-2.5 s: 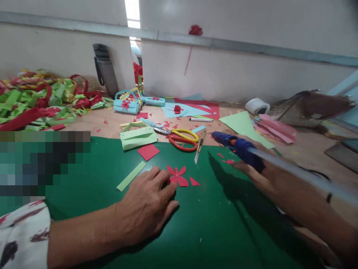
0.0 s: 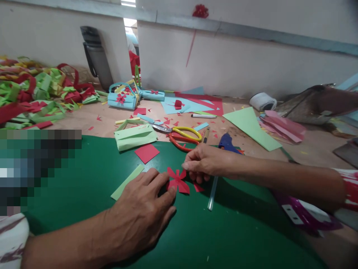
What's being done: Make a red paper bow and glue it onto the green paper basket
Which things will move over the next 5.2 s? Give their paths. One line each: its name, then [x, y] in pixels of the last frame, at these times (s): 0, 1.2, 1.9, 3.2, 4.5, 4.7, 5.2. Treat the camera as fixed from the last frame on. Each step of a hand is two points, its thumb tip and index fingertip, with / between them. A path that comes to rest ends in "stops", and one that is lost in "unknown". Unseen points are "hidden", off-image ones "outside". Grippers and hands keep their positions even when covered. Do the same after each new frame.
left hand: [175, 205]/[177, 195] [180, 213]/[177, 201] [181, 213]/[178, 198] [175, 201]/[173, 201] [175, 174]/[176, 171] stops
right hand: [182, 168]/[189, 174] [185, 171]/[182, 175] [187, 180]/[184, 183] [185, 181]/[182, 182] [192, 178]/[179, 178] [195, 176]/[187, 179] [198, 190]/[191, 187]

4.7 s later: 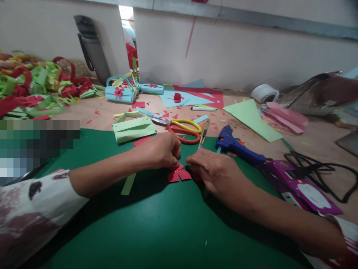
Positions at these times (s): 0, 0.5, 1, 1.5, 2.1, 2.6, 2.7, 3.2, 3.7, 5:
right hand: [194, 167]/[187, 169] [198, 179]/[191, 177] [190, 179]/[189, 178] [193, 168]/[185, 172] [188, 174]/[184, 171] [188, 169]/[185, 175] [187, 170]/[184, 175] [190, 170]/[186, 173] [191, 170]/[186, 171] [183, 168]/[182, 174]

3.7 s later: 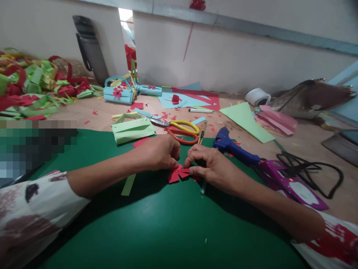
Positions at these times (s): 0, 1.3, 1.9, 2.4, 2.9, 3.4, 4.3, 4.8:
right hand: [190, 170]/[185, 171] [182, 169]/[181, 174] [182, 169]/[182, 174] [182, 168]/[183, 175] [183, 170]/[184, 177] [182, 169]/[184, 178] [183, 169]/[185, 177] [185, 170]/[186, 173]

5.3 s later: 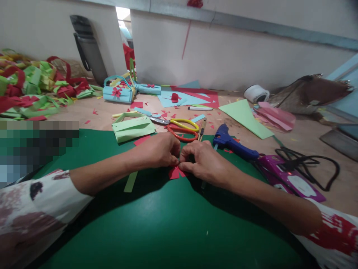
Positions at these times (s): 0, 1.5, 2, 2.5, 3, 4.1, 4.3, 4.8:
red paper bow: [176, 171] [177, 167] [176, 166] [178, 163] [180, 164] [173, 161] [174, 162] [179, 164]
left hand: [175, 162]/[175, 162] [170, 163]/[166, 170] [169, 166]/[165, 171] [171, 166]/[169, 174] [177, 170]/[171, 174] [164, 144]/[167, 147] [173, 157]/[172, 158] [175, 167]/[171, 178]
right hand: [184, 165]/[186, 170] [190, 160]/[186, 159] [189, 156]/[190, 160] [189, 175]/[188, 177] [195, 164]/[193, 171] [187, 167]/[188, 170] [189, 163]/[189, 169] [190, 167]/[190, 175]

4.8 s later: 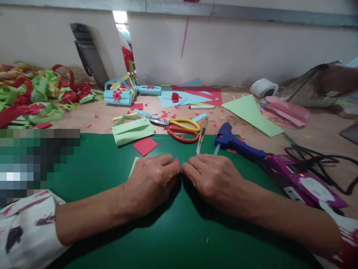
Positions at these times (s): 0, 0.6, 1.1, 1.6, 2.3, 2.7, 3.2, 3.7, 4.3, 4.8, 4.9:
red paper bow: [177, 166] [181, 168] [179, 167] [177, 166] [179, 167] [180, 167] [181, 165] [181, 165] [185, 167] [182, 164] [181, 165]
left hand: [173, 169]/[170, 181] [173, 173]/[175, 181] [172, 171]/[176, 177] [174, 177]/[177, 182] [178, 189]/[180, 179] [180, 190]/[181, 177] [182, 190]/[182, 179] [182, 191]/[183, 179] [181, 190]/[182, 181] [181, 192]/[184, 179] [180, 185]/[184, 176]
right hand: [189, 170]/[189, 177] [184, 166]/[186, 173] [185, 169]/[181, 169] [184, 171]/[183, 177] [187, 169]/[191, 177] [186, 167]/[190, 174] [186, 164]/[191, 172] [186, 164]/[191, 173] [190, 164]/[190, 172] [192, 166]/[185, 172] [192, 165]/[184, 171]

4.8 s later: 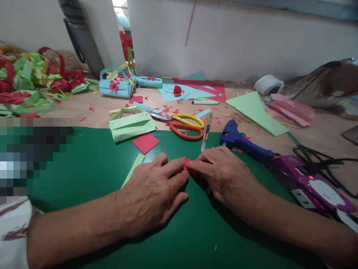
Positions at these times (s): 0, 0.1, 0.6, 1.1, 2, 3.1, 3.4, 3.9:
red paper bow: [186, 164] [185, 164] [178, 169] [182, 169] [179, 165] [179, 166] [178, 165] [177, 168]
left hand: [186, 194]/[188, 179] [186, 187]/[188, 177] [169, 158]/[177, 158] [173, 168]/[171, 173] [173, 172]/[171, 178] [173, 170]/[170, 176] [170, 159]/[173, 160] [170, 163]/[173, 166]
right hand: [198, 166]/[189, 172] [198, 165]/[188, 171] [199, 168]/[183, 173] [193, 155]/[193, 160] [198, 171]/[184, 169] [194, 176]/[185, 170] [195, 175]/[183, 169] [191, 162]/[179, 167]

